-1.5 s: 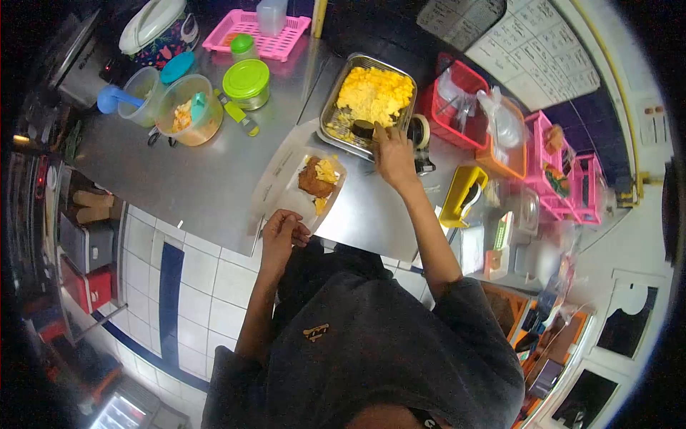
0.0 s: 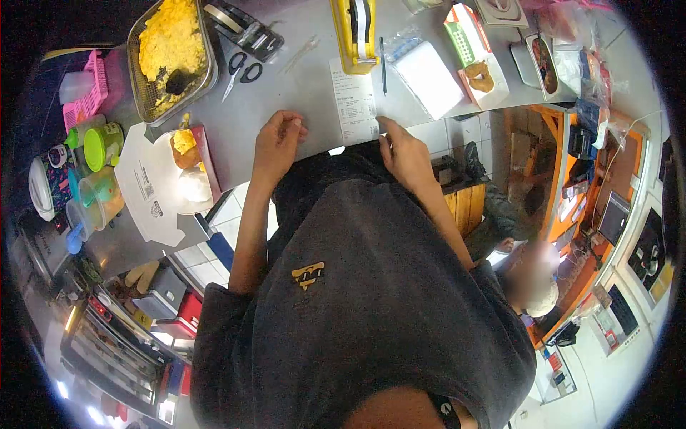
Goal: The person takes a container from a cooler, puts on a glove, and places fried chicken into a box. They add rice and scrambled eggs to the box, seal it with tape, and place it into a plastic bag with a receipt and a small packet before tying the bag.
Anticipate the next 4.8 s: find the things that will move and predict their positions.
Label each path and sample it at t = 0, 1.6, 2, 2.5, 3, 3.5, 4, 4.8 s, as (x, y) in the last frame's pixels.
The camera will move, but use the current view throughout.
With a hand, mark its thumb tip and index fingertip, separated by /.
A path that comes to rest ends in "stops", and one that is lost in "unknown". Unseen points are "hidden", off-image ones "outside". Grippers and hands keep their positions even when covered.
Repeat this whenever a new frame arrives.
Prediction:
left hand: (298, 118)/(301, 118) (321, 146)/(315, 154) (330, 145)/(323, 144) (322, 175)/(315, 183) (283, 202)/(283, 200) (278, 202)/(278, 200) (273, 205)/(275, 205) (278, 194)/(279, 194)
right hand: (384, 136)/(383, 117) (495, 236)/(483, 209) (363, 49)/(350, 30) (431, 149)/(433, 149) unknown

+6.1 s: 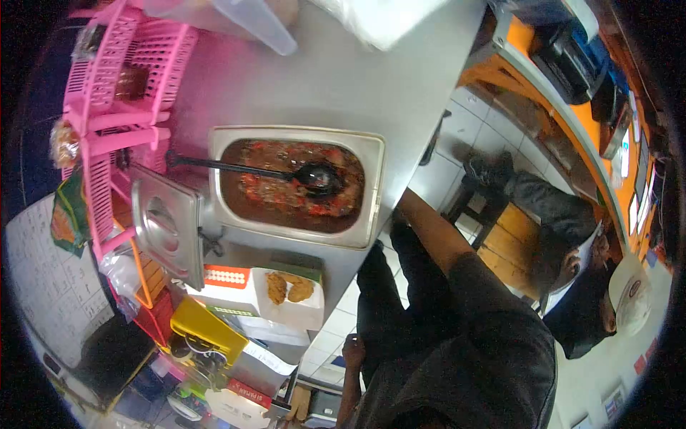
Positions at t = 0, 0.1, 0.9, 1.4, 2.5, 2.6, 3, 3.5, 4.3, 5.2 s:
clear plastic sauce packet: hidden hidden hidden hidden hidden hidden hidden hidden outside (239, 408)
left hand: (359, 333)/(357, 333) (359, 332)/(358, 332) (333, 312)/(335, 307) (349, 288)/(344, 284) (355, 278)/(351, 276) (356, 278)/(351, 276) (355, 281)/(351, 279) (361, 289)/(354, 285) (342, 337)/(344, 334) (329, 392)/(331, 387)
right hand: (359, 163)/(359, 149) (364, 165)/(365, 151) (542, 168)/(533, 171) unknown

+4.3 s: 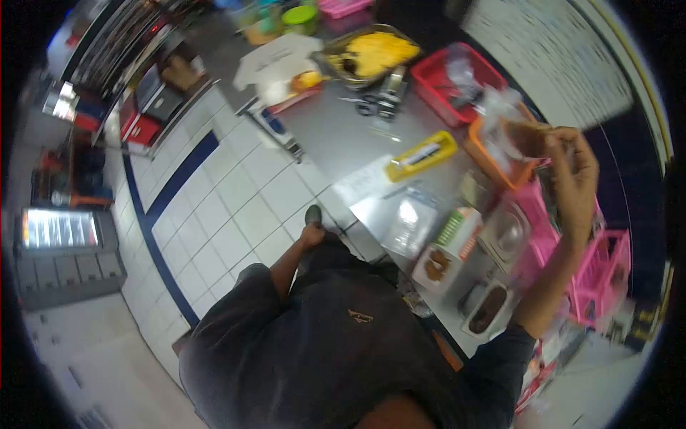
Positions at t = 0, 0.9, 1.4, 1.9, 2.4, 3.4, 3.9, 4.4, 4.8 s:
large white takeout box with red logo: (281, 75) (281, 75) (282, 79) (286, 97) (290, 92) (283, 94) (290, 104) stops
clear plastic sauce packet: (525, 139) (285, 74) (290, 72) (287, 93) (298, 96) hidden hidden hidden hidden
left hand: (320, 227)/(317, 226) (243, 172)/(247, 175) (263, 98)/(260, 98) (266, 90)/(269, 87) (283, 63)/(287, 61) (279, 66)/(287, 67) (274, 84)/(285, 80) (274, 85)/(284, 85) (270, 97)/(288, 77)
right hand: (552, 137)/(550, 137) (284, 59)/(297, 56) (307, 72)/(310, 70) (304, 99)/(308, 95) (323, 94)/(333, 90) (314, 93)/(317, 90) (310, 113)/(321, 110) (312, 118)/(320, 119) (296, 130)/(308, 133)

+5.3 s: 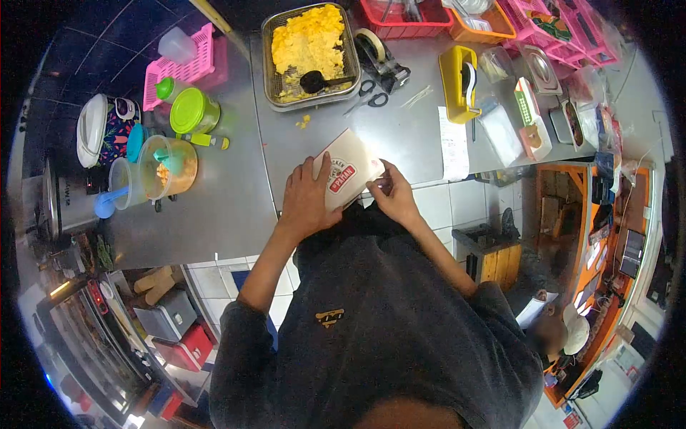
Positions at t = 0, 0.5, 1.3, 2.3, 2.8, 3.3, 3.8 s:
left hand: (337, 205)/(326, 152) (332, 205)/(331, 157) (342, 197)/(337, 152) (348, 194)/(351, 161) (394, 91)/(385, 70) (394, 81)/(389, 75) (373, 164)/(364, 128)
right hand: (369, 182)/(380, 158) (377, 173)/(379, 158) (344, 213)/(349, 205) (394, 62)/(392, 66) (393, 64)/(389, 67) (411, 75)/(408, 79) (415, 98)/(416, 102)

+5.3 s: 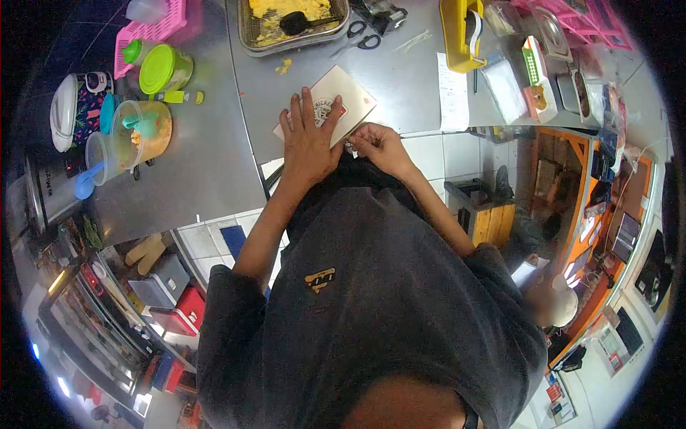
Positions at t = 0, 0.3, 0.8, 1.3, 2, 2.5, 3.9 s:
large white takeout box with red logo: (330, 109) (330, 109) (330, 109) (330, 109) (326, 87) (275, 96) (272, 105)
small orange, green and white chicken box: (537, 79) (537, 79) (537, 79) (537, 79) (533, 79) (554, 103) (394, 100)
right hand: (352, 136)/(353, 139) (352, 135)/(353, 141) (341, 130)/(345, 140) (350, 134)/(350, 134) (558, 106)/(563, 106) (569, 140)/(566, 136) (408, 131)/(406, 119)

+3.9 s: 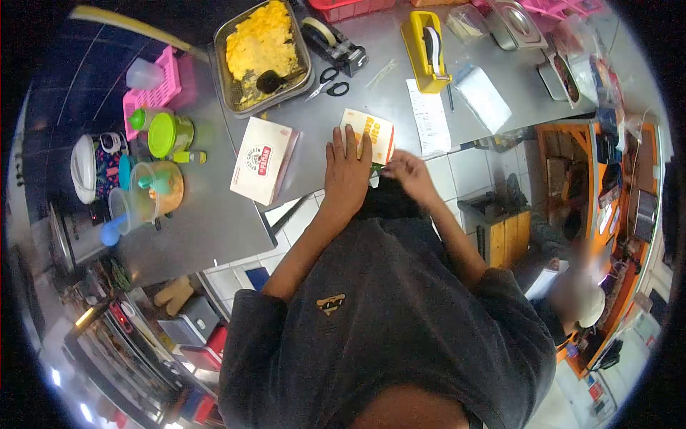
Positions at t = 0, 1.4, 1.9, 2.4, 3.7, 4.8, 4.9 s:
small orange, green and white chicken box: (368, 137) (363, 143) (363, 143) (363, 143) (365, 137) (351, 150) (345, 142)
left hand: (364, 160)/(365, 131) (349, 62)/(342, 55) (349, 63)/(340, 55) (347, 61)/(333, 45) (381, 155)/(343, 109) (357, 154)/(333, 114) (356, 150)/(325, 108)
right hand: (388, 165)/(385, 153) (345, 45)/(346, 50) (343, 42)/(348, 46) (337, 38)/(340, 44) (370, 59)/(375, 59) (395, 136)/(405, 139) (431, 115)/(439, 116)

